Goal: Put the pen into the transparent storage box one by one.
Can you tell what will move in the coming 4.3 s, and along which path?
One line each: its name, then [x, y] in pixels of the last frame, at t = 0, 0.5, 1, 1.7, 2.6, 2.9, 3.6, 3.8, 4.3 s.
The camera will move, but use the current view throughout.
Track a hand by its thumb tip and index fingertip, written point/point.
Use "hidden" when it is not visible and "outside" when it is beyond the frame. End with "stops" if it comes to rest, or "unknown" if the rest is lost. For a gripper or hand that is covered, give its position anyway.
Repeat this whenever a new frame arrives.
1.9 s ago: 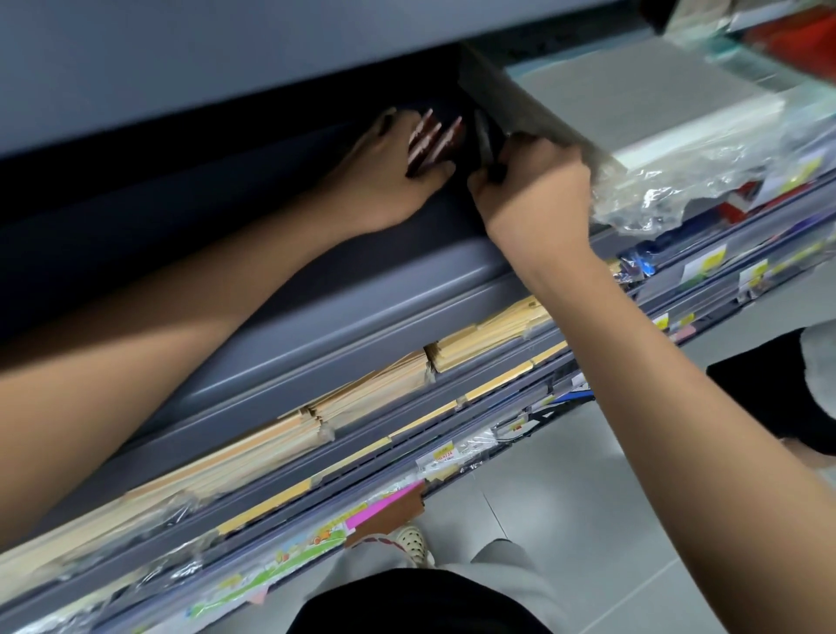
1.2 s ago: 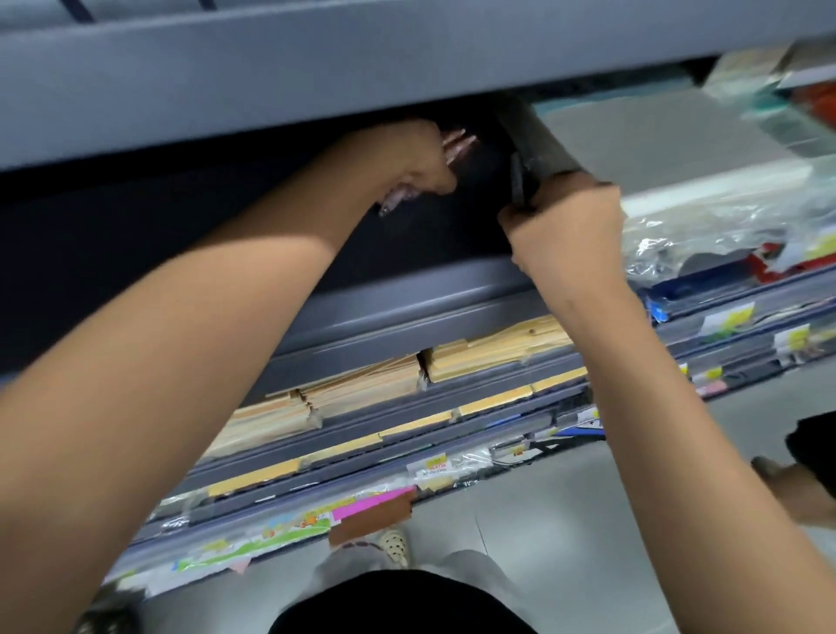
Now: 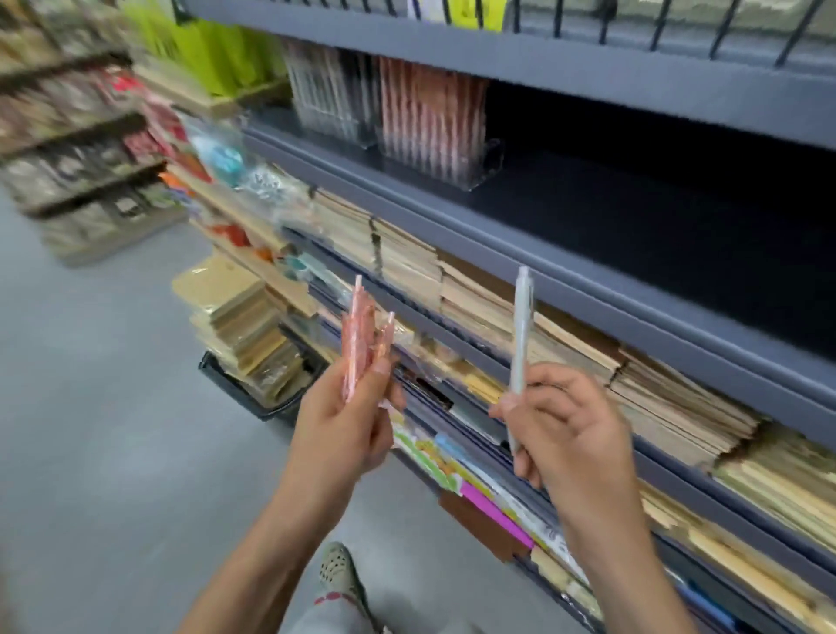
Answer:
white pen: [520, 356] [262, 270] [256, 203] [349, 94] [367, 103] [367, 100] hidden hidden hidden
bunch of pink pens: [363, 350] [158, 293] [151, 227] [228, 160] [237, 171] [238, 178] [262, 172] [301, 177] [363, 201]
pink pen: hidden hidden hidden hidden hidden hidden [250, 171] [322, 165] [474, 145]
left hand: [384, 357]/[394, 372] [170, 296]/[195, 314] [152, 236]/[168, 255] [234, 167]/[235, 178] [242, 180]/[236, 188] [237, 183]/[240, 199] [263, 177]/[274, 181] [302, 188]/[311, 196] [369, 208]/[378, 216]
right hand: [493, 401]/[514, 385] [251, 298]/[271, 288] [240, 229]/[253, 221] [339, 113]/[338, 106] [360, 104]/[369, 113] [361, 106]/[369, 115] [280, 171]/[285, 180] [358, 155]/[350, 151] [480, 153]/[482, 143]

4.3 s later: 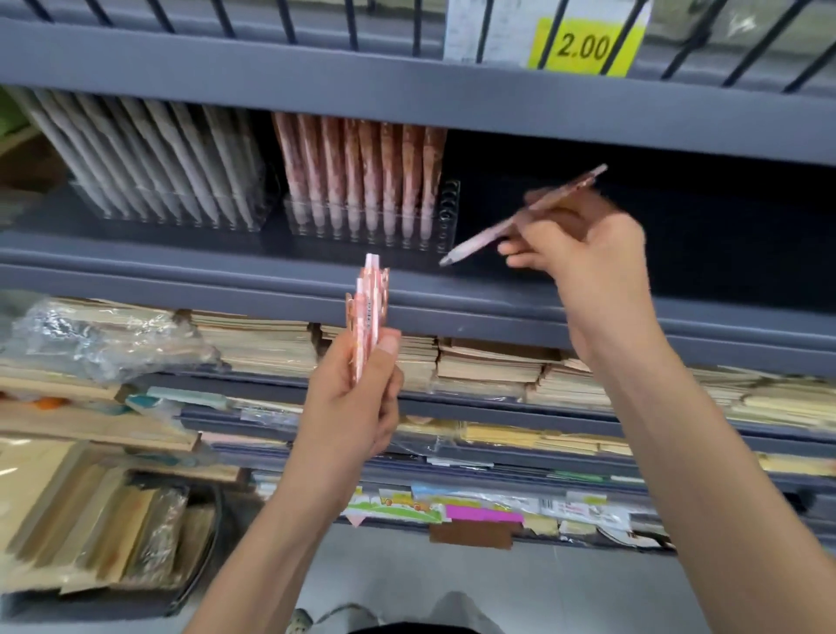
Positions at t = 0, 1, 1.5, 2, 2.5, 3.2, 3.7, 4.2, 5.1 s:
bunch of pink pens: [368, 327] [326, 330] [345, 322] [329, 328] [324, 347] [332, 340] hidden hidden hidden
pink pen: [525, 216] [450, 183] [441, 173] hidden hidden hidden hidden hidden hidden
pink pen: hidden [357, 315] [396, 299] [497, 158] [451, 174] hidden hidden hidden hidden
pink pen: hidden [338, 315] [366, 303] [350, 315] [350, 332] [383, 315] [501, 165] [452, 179] hidden
pink pen: hidden [297, 337] [324, 324] [310, 332] [304, 350] [331, 340] [339, 344] [322, 343] [391, 302]
left hand: [387, 335]/[399, 339] [332, 334]/[349, 363] [360, 324]/[372, 341] [334, 331]/[369, 333] [336, 351]/[346, 361] [358, 337]/[382, 352] [339, 341]/[371, 351] [314, 351]/[340, 354] [338, 315]/[352, 314]
right hand: [522, 220]/[523, 208] [469, 165]/[469, 162] [416, 278]/[411, 276] [546, 161]/[523, 152] [471, 124]/[488, 90] [397, 301]/[393, 296] [548, 154]/[534, 153] [460, 131]/[472, 140] [410, 260]/[401, 270]

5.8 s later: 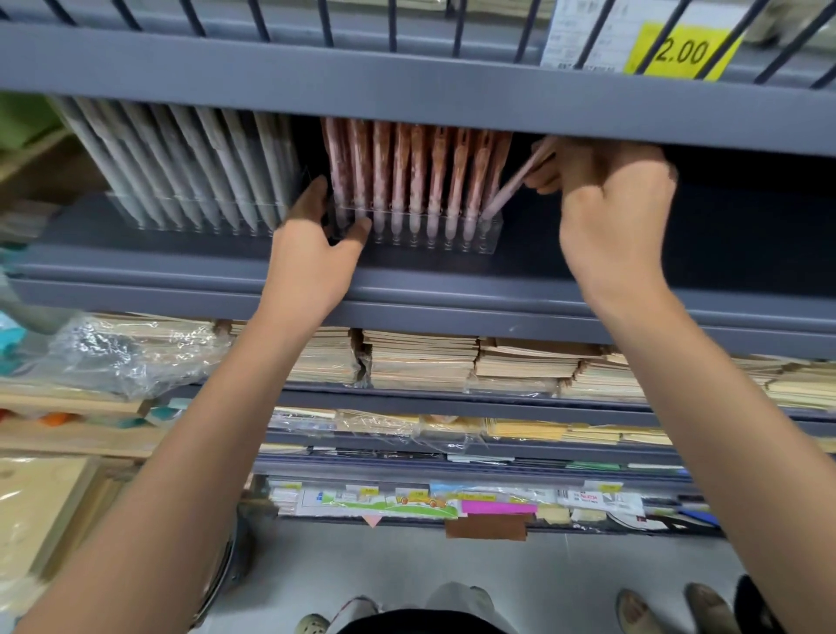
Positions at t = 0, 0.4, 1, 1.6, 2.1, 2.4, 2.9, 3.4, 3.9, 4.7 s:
pink pen: [522, 174] [504, 182] [504, 181] hidden hidden hidden hidden hidden hidden hidden
left hand: [363, 219]/[343, 183] [359, 215]/[347, 189] [350, 207]/[338, 182] [344, 191]/[328, 200] [340, 194]/[336, 196] [342, 192]/[334, 199] [348, 198]/[332, 203] [363, 194]/[350, 203] [355, 198]/[353, 203] [386, 195]/[374, 202]
right hand: [574, 143]/[549, 149] [517, 142]/[517, 150] [495, 187]/[502, 186] [495, 205]/[503, 193] [499, 210]/[501, 197] stops

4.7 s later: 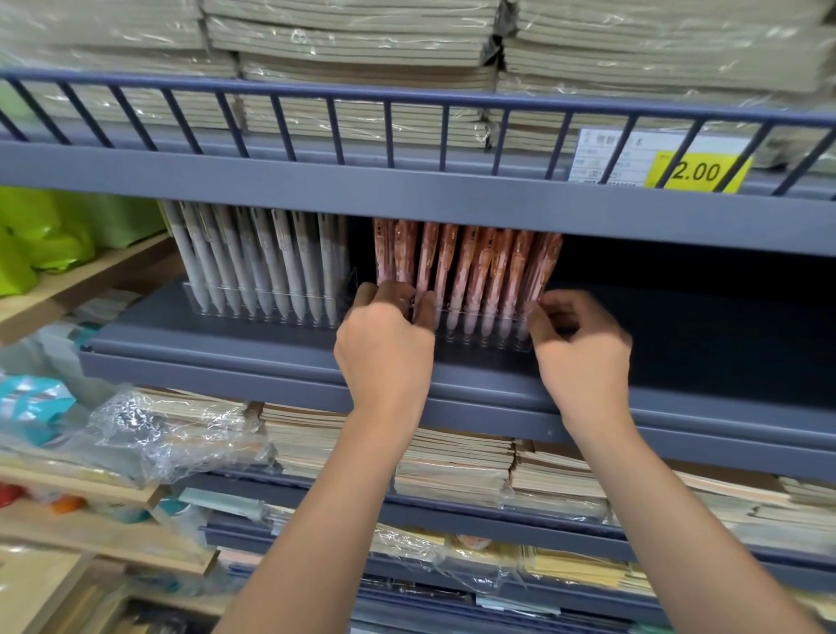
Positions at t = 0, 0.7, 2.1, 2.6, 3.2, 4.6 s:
left hand: [425, 292]/[414, 298] [417, 300]/[417, 301] [459, 292]/[453, 296] [456, 296]/[457, 300] [466, 296]/[463, 296] [498, 293]/[494, 296]

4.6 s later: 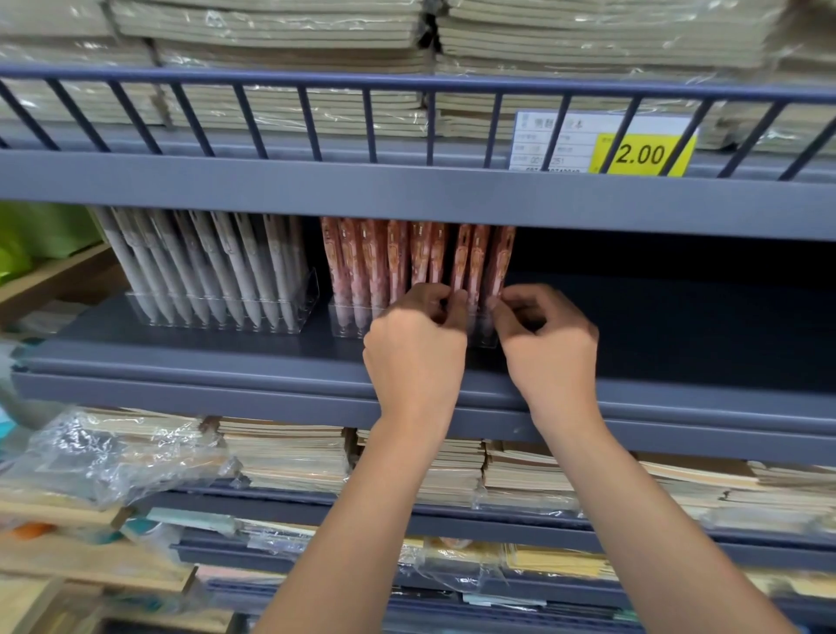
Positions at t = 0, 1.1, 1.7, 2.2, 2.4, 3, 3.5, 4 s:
left hand: [458, 289]/[454, 292] [437, 289]/[432, 280] [420, 283]/[426, 290] [191, 304]/[207, 301] [95, 302]/[104, 308] [138, 277]/[128, 265] [141, 280]/[134, 277] [130, 276]/[120, 269]
right hand: [496, 300]/[499, 296] [497, 298]/[500, 296] [514, 281]/[511, 296] [421, 333]/[414, 335] [280, 337]/[285, 326] [286, 298]/[298, 284] [281, 291]/[292, 291] [280, 292]/[289, 292]

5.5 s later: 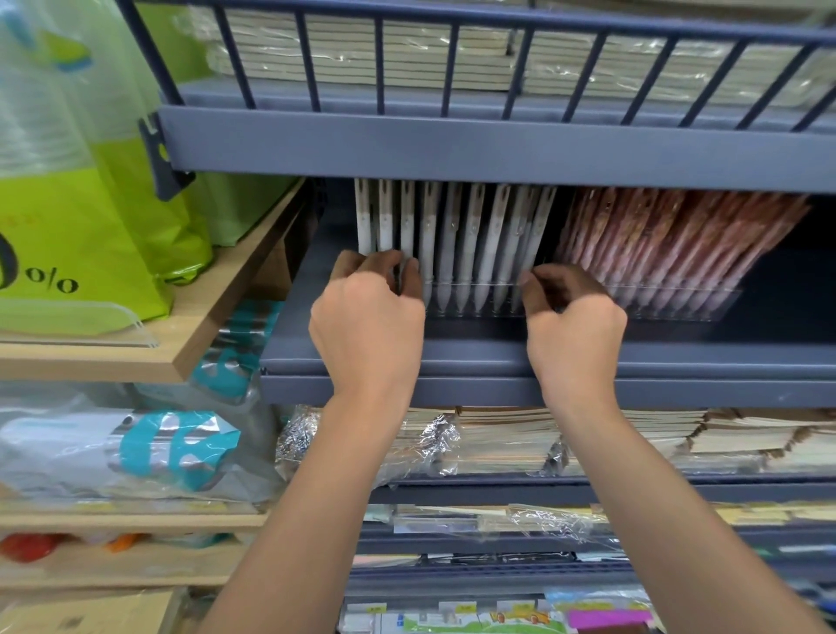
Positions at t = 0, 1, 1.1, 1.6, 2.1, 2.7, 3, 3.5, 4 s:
left hand: [404, 256]/[400, 256] [417, 263]/[420, 264] [421, 260]/[424, 261] [427, 257]/[430, 262] [429, 262]/[430, 262] [444, 261]/[447, 268] [443, 260]/[446, 259] [465, 260]/[467, 263] [470, 259]/[463, 260]

